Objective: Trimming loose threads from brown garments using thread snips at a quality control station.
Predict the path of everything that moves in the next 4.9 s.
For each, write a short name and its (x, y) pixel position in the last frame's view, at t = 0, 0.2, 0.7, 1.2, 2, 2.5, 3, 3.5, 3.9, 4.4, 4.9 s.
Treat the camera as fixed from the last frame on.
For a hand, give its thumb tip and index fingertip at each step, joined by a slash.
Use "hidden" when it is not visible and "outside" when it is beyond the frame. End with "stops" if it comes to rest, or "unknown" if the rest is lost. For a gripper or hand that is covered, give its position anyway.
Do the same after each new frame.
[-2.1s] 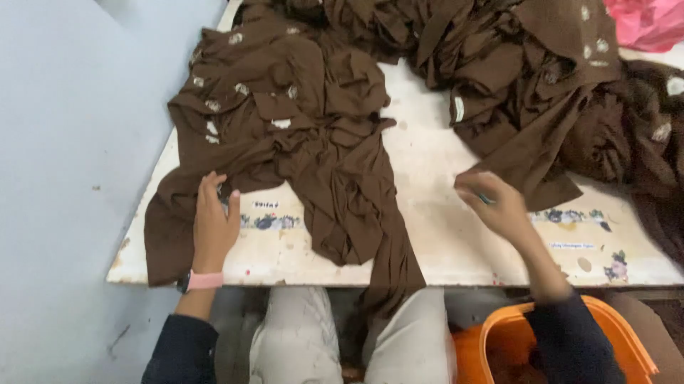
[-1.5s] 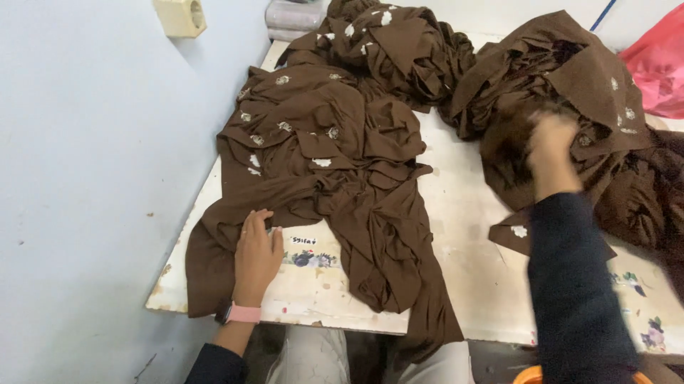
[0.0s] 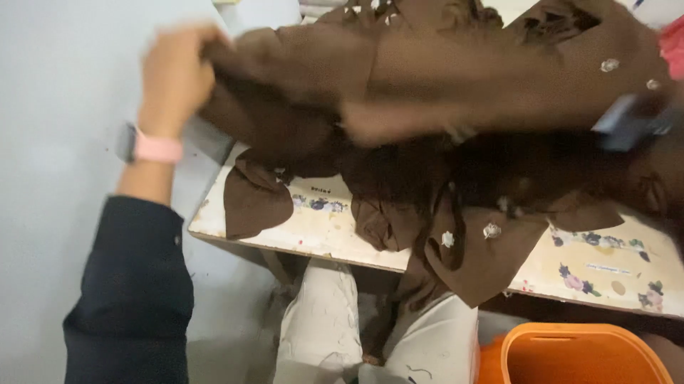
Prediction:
brown embroidered garment: (438, 112) (395, 163) (390, 181) (411, 182) (417, 184) (418, 181) (411, 177) (410, 180) stops
teal and black thread snips: (625, 126) (485, 286) (458, 238) (497, 237) (527, 232) (501, 234) (428, 238) (460, 253) (454, 250) (417, 244) (423, 237)
left hand: (200, 98)/(234, 78) (216, 162)/(238, 143) (214, 189)/(220, 173) (358, 189)/(340, 191) (362, 211)/(367, 207) (411, 254)/(391, 219) (408, 261)/(392, 222) (411, 259)/(403, 255) (408, 260)/(400, 254) (403, 254)/(398, 249) (402, 253)/(398, 246)
right hand: (605, 230)/(602, 204) (486, 292)/(484, 268) (458, 240)/(449, 219) (480, 221)/(486, 213) (509, 221)/(517, 219) (490, 218)/(491, 218) (409, 232)/(412, 231) (435, 236)/(438, 236) (437, 236)/(437, 237) (428, 244)/(419, 235) (429, 237)/(422, 229)

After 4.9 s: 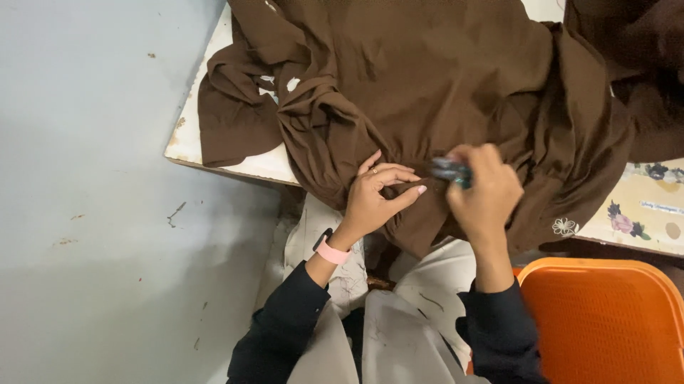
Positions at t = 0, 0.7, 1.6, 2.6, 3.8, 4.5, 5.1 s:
brown embroidered garment: (444, 96) (444, 100) (446, 97) (448, 108) (451, 108) (453, 111) (447, 112)
teal and black thread snips: (451, 171) (449, 197) (468, 207) (429, 237) (431, 255) (460, 258) (415, 287)
left hand: (421, 190)/(417, 181) (421, 188)/(418, 181) (425, 186)/(415, 180) (397, 240)/(394, 222) (400, 251)/(407, 236) (389, 246)/(382, 235) (389, 288)/(371, 231)
right hand: (457, 170)/(450, 160) (437, 190)/(460, 190) (439, 197)/(451, 200) (414, 241)/(422, 224) (413, 244)/(415, 235) (435, 249)/(437, 239) (383, 278)/(379, 266)

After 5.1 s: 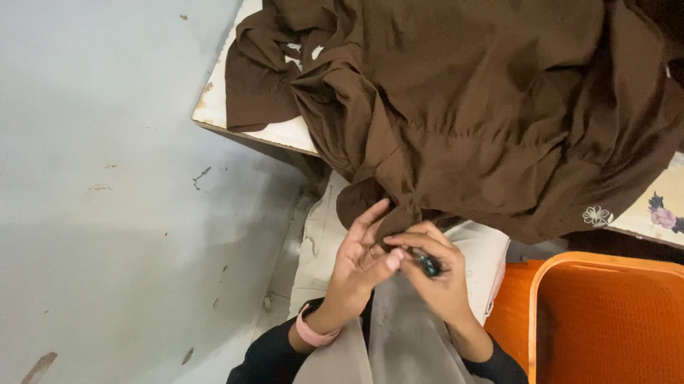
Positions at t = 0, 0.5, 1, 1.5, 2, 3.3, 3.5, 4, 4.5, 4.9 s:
teal and black thread snips: (425, 262) (441, 235) (434, 232) (437, 234) (438, 236) (455, 245) (449, 244) (455, 246) (463, 249) (463, 250)
left hand: (398, 258)/(385, 203) (388, 230)/(394, 205) (402, 240)/(400, 214) (409, 241)/(404, 217) (412, 241)/(406, 216) (412, 238)/(398, 241) (415, 242)/(403, 244) (416, 251)/(411, 247) (415, 248)/(413, 253) (416, 253)/(419, 261)
right hand: (394, 251)/(390, 238) (426, 237)/(440, 223) (417, 230)/(425, 223) (422, 231)/(429, 223) (424, 231)/(433, 224) (440, 243)/(451, 232) (434, 242)/(442, 234) (444, 244)/(453, 239) stops

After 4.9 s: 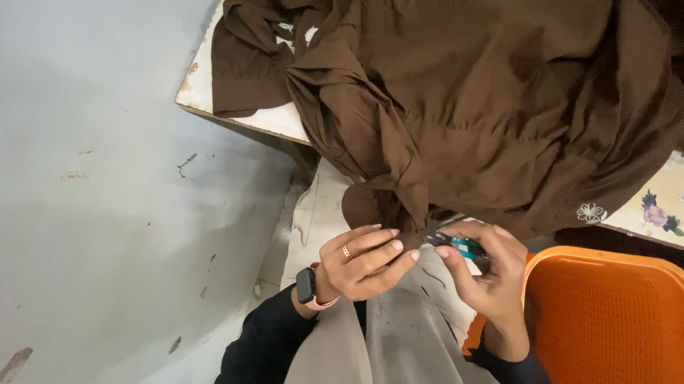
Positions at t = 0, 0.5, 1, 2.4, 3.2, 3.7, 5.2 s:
brown embroidered garment: (470, 70) (468, 69) (466, 70) (481, 74) stops
teal and black thread snips: (457, 245) (445, 255) (480, 248) (468, 236) (497, 254) (470, 229) (467, 220)
left hand: (410, 249)/(413, 257) (388, 252)/(390, 265) (402, 210)/(415, 203) (401, 223)/(440, 218) (402, 223)/(450, 213) (399, 223)/(450, 217) (415, 236)/(442, 214)
right hand: (436, 244)/(445, 235) (436, 256)/(448, 246) (455, 239)/(465, 243) (465, 232)/(475, 226) (470, 253)/(489, 248) (471, 225)/(487, 233) (470, 216)/(475, 213)

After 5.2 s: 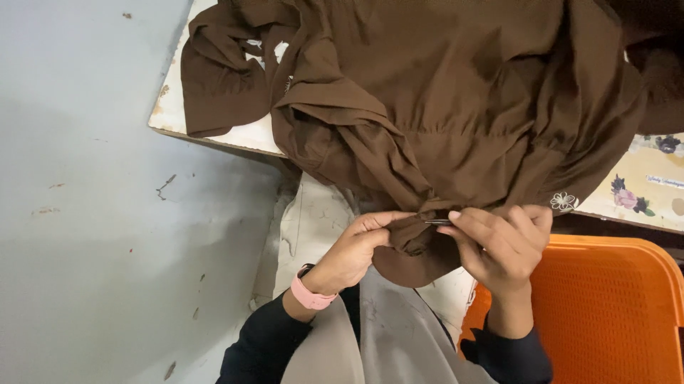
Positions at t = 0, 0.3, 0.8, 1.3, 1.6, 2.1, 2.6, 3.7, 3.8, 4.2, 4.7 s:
brown embroidered garment: (449, 78) (446, 82) (445, 83) (429, 82) (427, 81) (435, 84) (436, 82) (434, 84) (433, 84) stops
teal and black thread snips: (442, 222) (490, 226) (485, 230) (426, 250) (417, 266) (449, 272) (468, 245) (436, 238) (455, 252) (394, 289) (448, 254)
left hand: (397, 241)/(422, 216) (385, 229)/(405, 196) (375, 242)/(365, 168) (369, 238)/(389, 257) (388, 245)/(381, 210) (394, 242)/(348, 200) (388, 241)/(383, 215) (392, 246)/(397, 226) (393, 241)/(396, 233) (399, 229)/(389, 232) (398, 225)/(396, 206)
right hand: (445, 218)/(449, 215) (449, 228)/(493, 197) (454, 218)/(463, 215) (395, 241)/(401, 213) (389, 258)/(398, 242) (424, 244)/(417, 245) (448, 253)/(466, 238) (435, 245)/(447, 229) (425, 257)/(453, 232) (421, 249)/(408, 247) (445, 255)/(458, 245)

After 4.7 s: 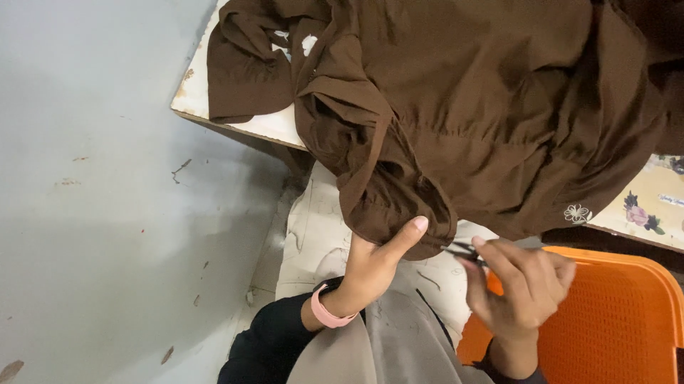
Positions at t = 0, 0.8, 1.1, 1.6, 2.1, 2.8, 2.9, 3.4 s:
teal and black thread snips: (466, 253) (491, 256) (500, 260) (470, 289) (455, 249) (488, 264) (490, 261) (496, 283)
left hand: (421, 219)/(420, 201) (423, 231)/(419, 205) (428, 236)/(421, 223) (422, 228)/(406, 208) (394, 227)/(397, 199) (400, 218)/(389, 191) (404, 218)/(369, 184) (386, 200)/(385, 177)
right hand: (462, 254)/(477, 244) (454, 245)/(466, 254) (466, 241)/(489, 224) (430, 272)/(446, 265) (460, 247)/(444, 234) (450, 237)/(456, 239) (450, 229)/(459, 238) (457, 238)/(480, 257)

